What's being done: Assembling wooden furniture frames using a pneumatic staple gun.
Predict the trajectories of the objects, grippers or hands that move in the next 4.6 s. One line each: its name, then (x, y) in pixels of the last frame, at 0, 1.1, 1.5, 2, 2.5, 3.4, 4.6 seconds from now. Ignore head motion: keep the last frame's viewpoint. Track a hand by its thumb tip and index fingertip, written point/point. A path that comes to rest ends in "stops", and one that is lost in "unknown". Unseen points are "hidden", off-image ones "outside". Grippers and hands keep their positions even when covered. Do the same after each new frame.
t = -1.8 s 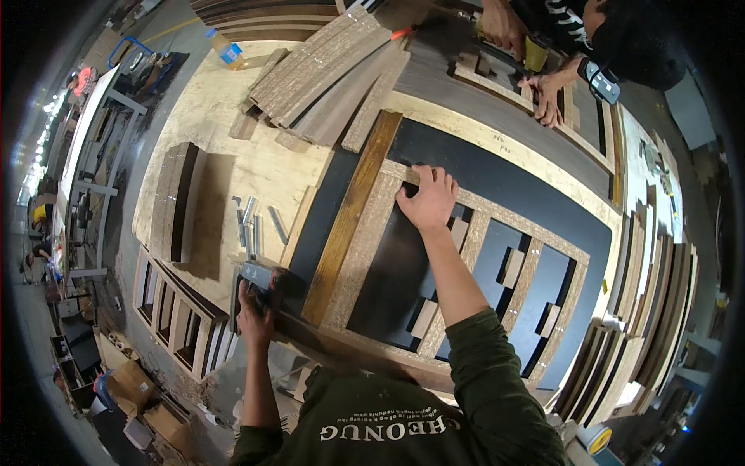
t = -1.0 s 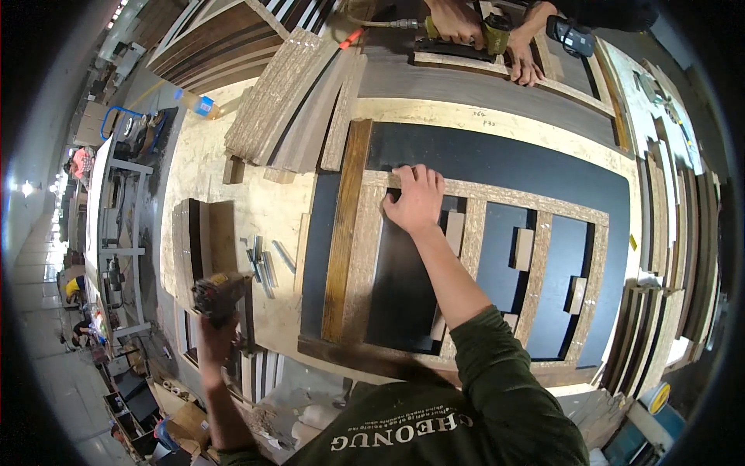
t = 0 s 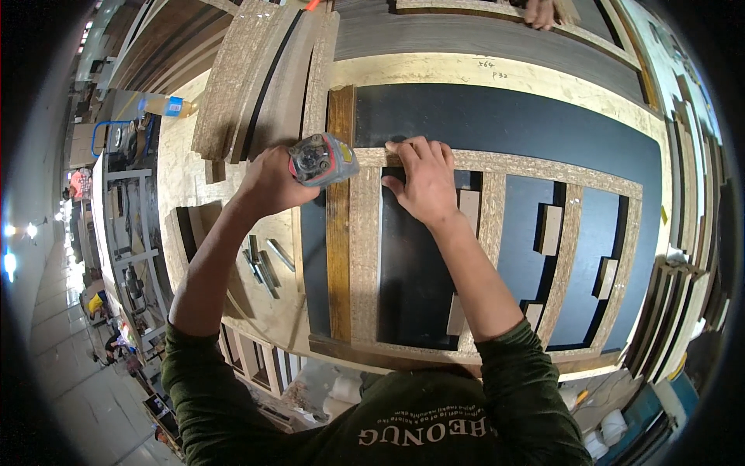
gray and red pneumatic staple gun: (318, 161) (318, 157) (326, 162) (322, 159) (328, 160) (315, 168) (453, 148)
left hand: (314, 184)/(310, 158) (314, 184)/(311, 162) (316, 186)/(311, 168) (319, 187)/(313, 169) (320, 185)/(314, 170) (318, 201)/(315, 164) (441, 172)/(440, 159)
right hand: (391, 179)/(393, 147) (390, 179)/(392, 148) (389, 179)/(390, 147) (388, 179)/(391, 149) (388, 184)/(392, 144) (509, 172)/(516, 130) (501, 179)/(507, 153)

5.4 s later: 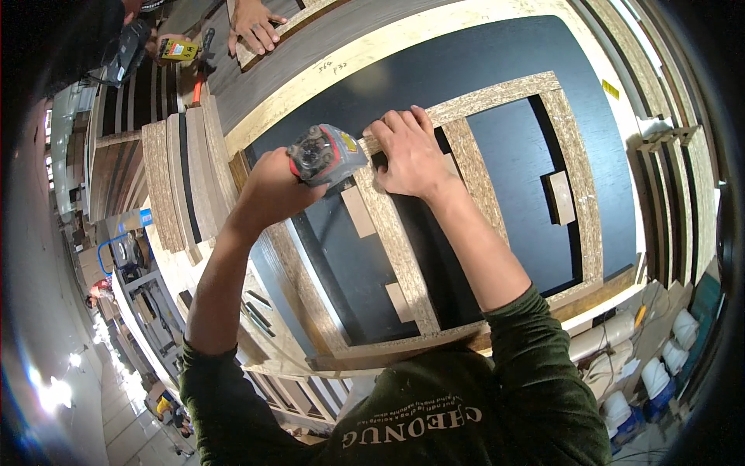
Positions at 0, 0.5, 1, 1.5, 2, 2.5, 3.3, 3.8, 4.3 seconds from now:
gray and red pneumatic staple gun: (322, 156) (327, 327) (386, 407) (449, 395) (437, 402) (390, 190) (387, 132) (391, 128) (403, 128)
left hand: (323, 182)/(314, 174) (325, 340)/(308, 315) (391, 417)/(389, 410) (460, 399)/(452, 394) (448, 409)/(438, 414) (387, 223)/(369, 191) (393, 163)/(373, 145) (390, 154)/(368, 141) (406, 157)/(388, 138)
right hand: (383, 162)/(374, 130) (382, 160)/(370, 126) (396, 140)/(379, 100) (480, 96)/(469, 76) (460, 129)/(459, 86) (465, 132)/(467, 88) stops

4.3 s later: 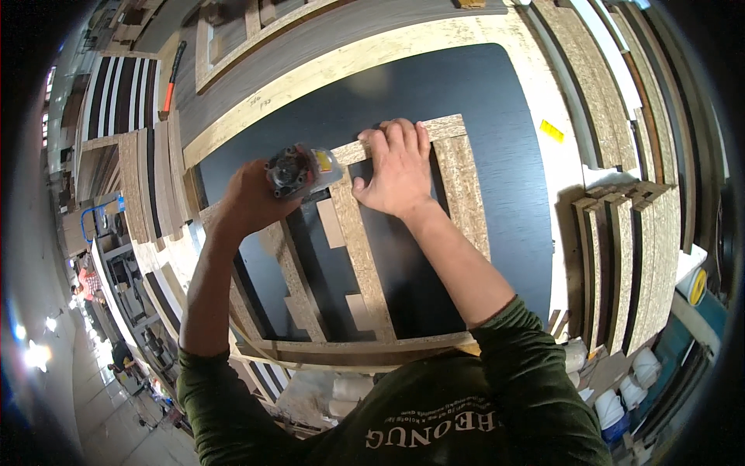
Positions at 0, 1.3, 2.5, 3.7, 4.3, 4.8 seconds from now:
gray and red pneumatic staple gun: (299, 171) (292, 231) (399, 124) (413, 127) (221, 326) (207, 333)
left hand: (296, 199)/(286, 180) (306, 258)/(298, 224) (387, 159)/(390, 135) (394, 156)/(382, 144) (230, 335)/(219, 329) (243, 267)/(221, 262)
right hand: (364, 173)/(369, 133) (427, 170)/(460, 98) (427, 177)/(453, 112) (430, 175)/(452, 110) (464, 194)/(476, 143) (464, 182)/(494, 172)

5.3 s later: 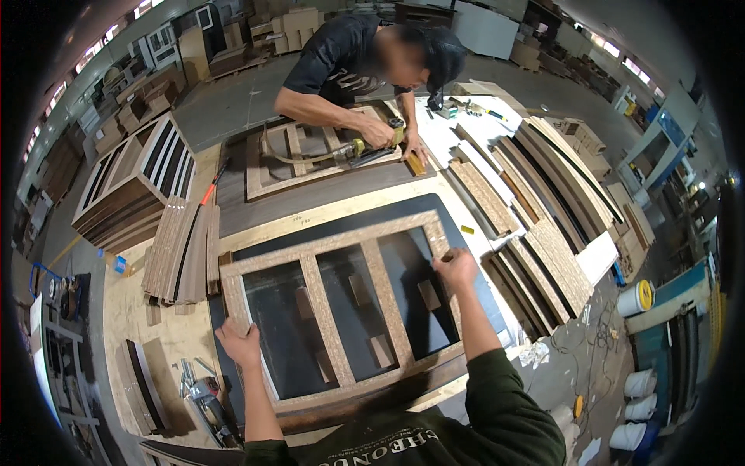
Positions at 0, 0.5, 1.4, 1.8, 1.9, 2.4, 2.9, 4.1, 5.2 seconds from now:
gray and red pneumatic staple gun: (209, 404) (209, 404) (209, 404) (209, 404) (209, 404) (209, 404) (209, 404) (207, 399) (185, 415)
wooden frame with two crossbars: (345, 309) (351, 242) (347, 317) (344, 322) (346, 320) (346, 322) (350, 319) (336, 327) (336, 327)
left hand: (251, 328)/(229, 320) (218, 280)/(189, 272) (281, 377)/(256, 368) (275, 380)/(249, 369) (276, 379)/(250, 368) (277, 382)/(251, 369) (280, 381)/(254, 367) (225, 413)/(202, 409) (203, 422)/(196, 418)
right hand: (435, 260)/(447, 259) (476, 225)/(494, 218) (457, 309)/(466, 289) (454, 315)/(466, 295) (456, 318)/(467, 297) (455, 318)/(468, 297) (457, 317)/(465, 304) (323, 405)/(305, 376) (314, 413)/(305, 391)

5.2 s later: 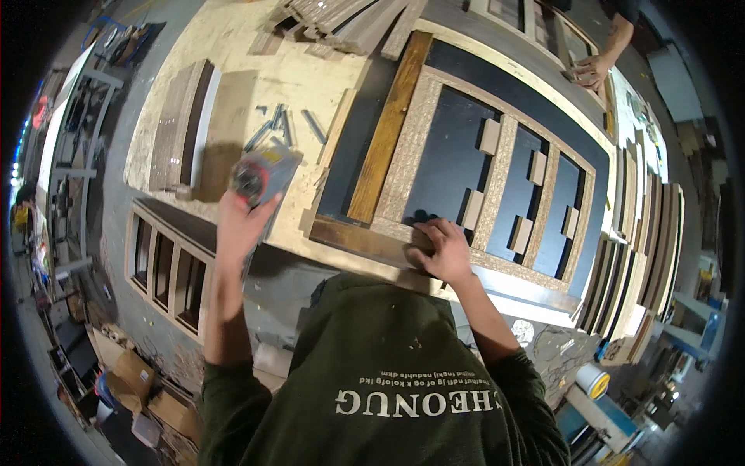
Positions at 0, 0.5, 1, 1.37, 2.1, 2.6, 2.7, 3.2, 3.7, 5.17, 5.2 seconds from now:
gray and red pneumatic staple gun: (261, 176) (300, 177) (338, 174) (298, 240) (350, 216) (358, 217) (365, 218) (357, 224) (357, 226) (441, 252) (447, 253)
left hand: (275, 196)/(263, 186) (313, 199)/(301, 179) (326, 202)/(319, 166) (296, 265)/(291, 229) (335, 230)/(339, 205) (342, 233)/(346, 204) (349, 231)/(352, 204) (341, 238)/(342, 211) (340, 244)/(346, 209) (417, 273)/(413, 233) (430, 276)/(422, 236)
right hand: (412, 252)/(420, 223) (424, 246)/(427, 228) (414, 202)/(438, 165) (392, 140)/(423, 115) (379, 202)/(408, 149) (394, 240)/(403, 187) (396, 241)/(401, 191) unknown

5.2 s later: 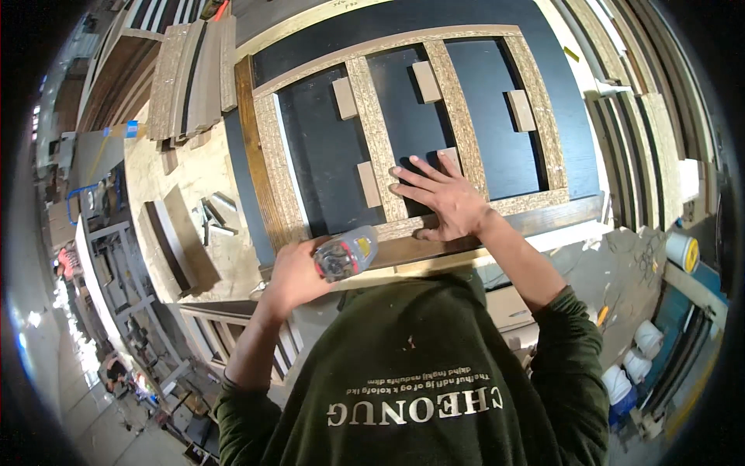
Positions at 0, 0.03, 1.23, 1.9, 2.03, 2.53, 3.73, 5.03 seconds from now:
gray and red pneumatic staple gun: (343, 255) (346, 254) (356, 251) (359, 249) (362, 249) (361, 251) (429, 228) (436, 224)
left hand: (337, 284)/(321, 247) (349, 281)/(332, 243) (360, 272)/(337, 238) (357, 267)/(342, 235) (360, 267)/(345, 235) (356, 269)/(348, 235) (422, 247)/(422, 217) (432, 243)/(428, 212)

